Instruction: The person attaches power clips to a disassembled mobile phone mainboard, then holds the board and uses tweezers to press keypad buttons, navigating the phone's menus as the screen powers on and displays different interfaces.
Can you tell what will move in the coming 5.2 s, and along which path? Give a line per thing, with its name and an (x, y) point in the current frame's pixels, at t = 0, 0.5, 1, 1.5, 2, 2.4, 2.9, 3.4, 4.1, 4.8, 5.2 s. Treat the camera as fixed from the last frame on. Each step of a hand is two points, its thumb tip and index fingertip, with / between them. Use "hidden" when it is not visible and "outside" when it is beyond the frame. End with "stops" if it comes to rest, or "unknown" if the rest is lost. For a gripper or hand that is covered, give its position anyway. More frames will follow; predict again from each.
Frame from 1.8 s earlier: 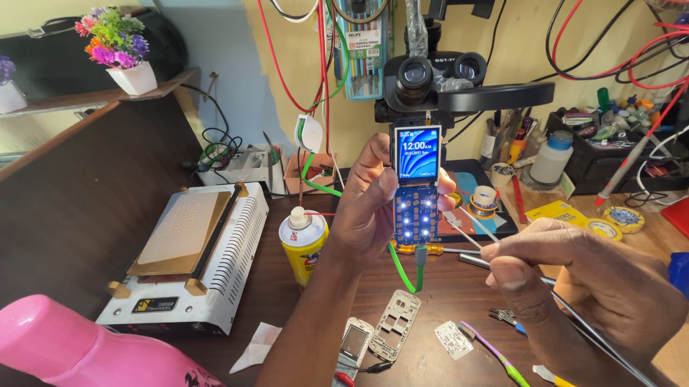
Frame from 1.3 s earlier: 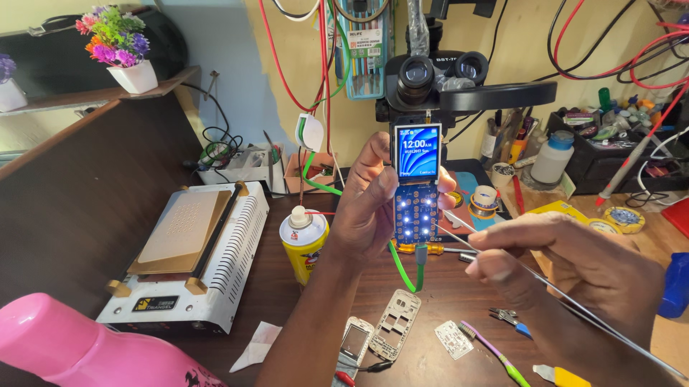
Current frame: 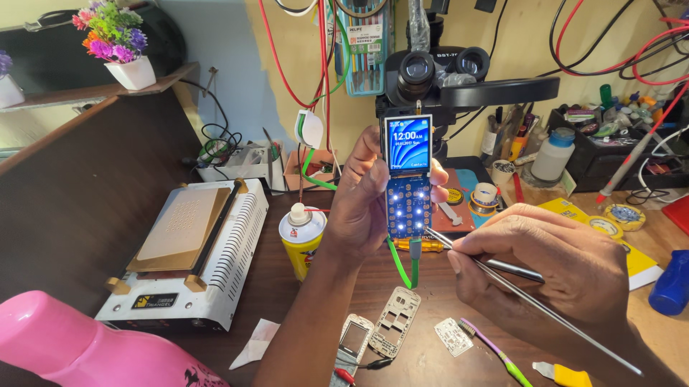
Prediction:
long metal tweezers: (530, 299) (524, 306) (524, 305) (525, 303) (523, 306) (516, 311) (512, 311) (527, 296) (520, 296) stops
left hand: (379, 165)/(401, 142) (377, 165)/(398, 144) (378, 164)/(400, 141) (380, 163)/(403, 141) (381, 164)/(401, 139) (375, 165)/(396, 143) (375, 164)/(397, 145) (379, 167)/(401, 142) (383, 168)/(400, 149) (391, 172)/(401, 155) (393, 173)/(401, 162)
right hand: (455, 259)/(466, 244) (449, 255)/(464, 245) (450, 256)/(464, 247) (449, 255)/(467, 248) (449, 255)/(466, 246) (443, 258)/(460, 248) (442, 257)/(459, 249) (460, 250)/(474, 238) (455, 245)/(473, 233) stops

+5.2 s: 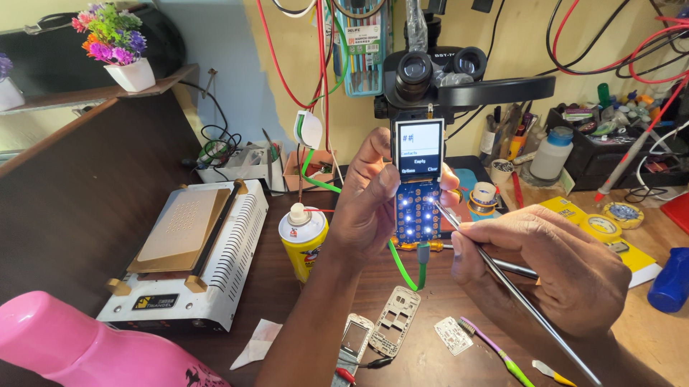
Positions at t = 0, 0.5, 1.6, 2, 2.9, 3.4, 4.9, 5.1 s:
long metal tweezers: (515, 290) (512, 292) (511, 293) (493, 309) (488, 297) (494, 291) (531, 288) (532, 286)
left hand: (391, 170)/(399, 159) (388, 170)/(397, 159) (392, 169)/(397, 159) (391, 175)/(396, 167) (390, 171)/(395, 165) (391, 172)/(396, 165) (379, 171)/(399, 156) (375, 169)/(400, 147)
right hand: (455, 239)/(474, 227) (454, 239)/(471, 229) (456, 239)/(471, 228) (437, 267)/(457, 248) (439, 260)/(440, 240) (440, 267)/(442, 241) (467, 248)/(471, 229) (472, 243)/(476, 227)

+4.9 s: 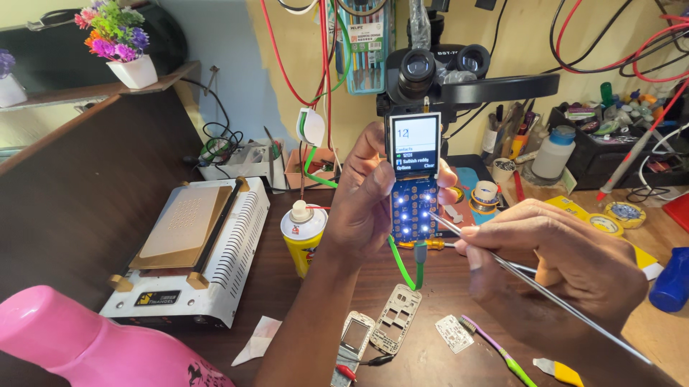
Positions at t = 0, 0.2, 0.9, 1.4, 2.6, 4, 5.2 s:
long metal tweezers: (536, 285) (537, 283) (536, 283) (532, 288) (509, 302) (510, 300) (536, 301)
left hand: (384, 167)/(404, 152) (379, 165)/(404, 143) (379, 165)/(402, 146) (380, 165)/(403, 145) (389, 169)/(394, 166) (385, 169)/(398, 156) (380, 168)/(395, 158)
right hand: (472, 244)/(476, 226) (477, 240)/(481, 224) (473, 243)/(482, 226) (471, 247)/(478, 225) (457, 262)/(459, 245) (454, 260)/(458, 243) (472, 256)/(483, 239)

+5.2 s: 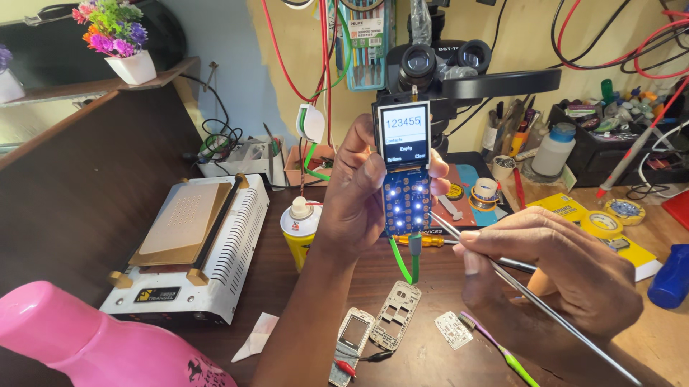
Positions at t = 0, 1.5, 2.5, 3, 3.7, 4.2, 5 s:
long metal tweezers: (527, 292) (530, 267) (529, 241) (529, 249) (530, 248) (530, 253) (500, 279)
right hand: (466, 249)/(476, 231) (465, 240)/(468, 220) (468, 229)/(464, 213) (467, 234)/(467, 215) (468, 236)/(468, 217) (465, 231)/(464, 217) (437, 243)/(440, 228)

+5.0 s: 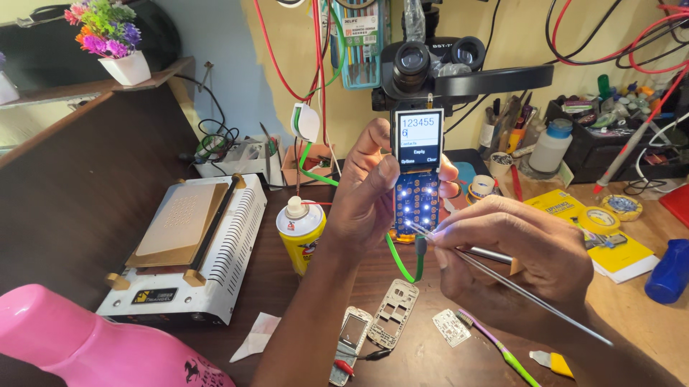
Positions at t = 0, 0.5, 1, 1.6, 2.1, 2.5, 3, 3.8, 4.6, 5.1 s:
long metal tweezers: (506, 282) (501, 282) (515, 280) (522, 276) (520, 276) (517, 277) (541, 279) (540, 276) (524, 288) (504, 288)
right hand: (441, 246)/(445, 231) (436, 246)/(440, 234) (447, 248)/(448, 232) (456, 242)/(456, 227) (453, 240)/(455, 227) (449, 237)/(453, 226) (469, 245)/(470, 225) (466, 244)/(469, 221) (457, 258)/(456, 240) (439, 254)/(443, 238)

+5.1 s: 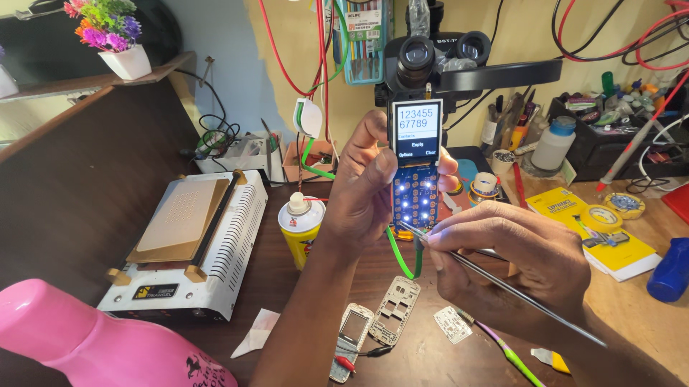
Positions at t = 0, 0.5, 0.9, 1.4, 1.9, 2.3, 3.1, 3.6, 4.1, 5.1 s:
long metal tweezers: (501, 283) (505, 287) (521, 282) (515, 282) (513, 281) (512, 280) (512, 282) (533, 278) (528, 281) (525, 260)
right hand: (437, 250)/(441, 234) (441, 252)/(443, 236) (454, 243)/(457, 230) (449, 248)/(452, 234) (449, 251)/(448, 235) (449, 250)/(448, 236) (448, 251)/(450, 236) (465, 250)/(464, 230) (462, 248)/(463, 230) (465, 220)/(477, 203)

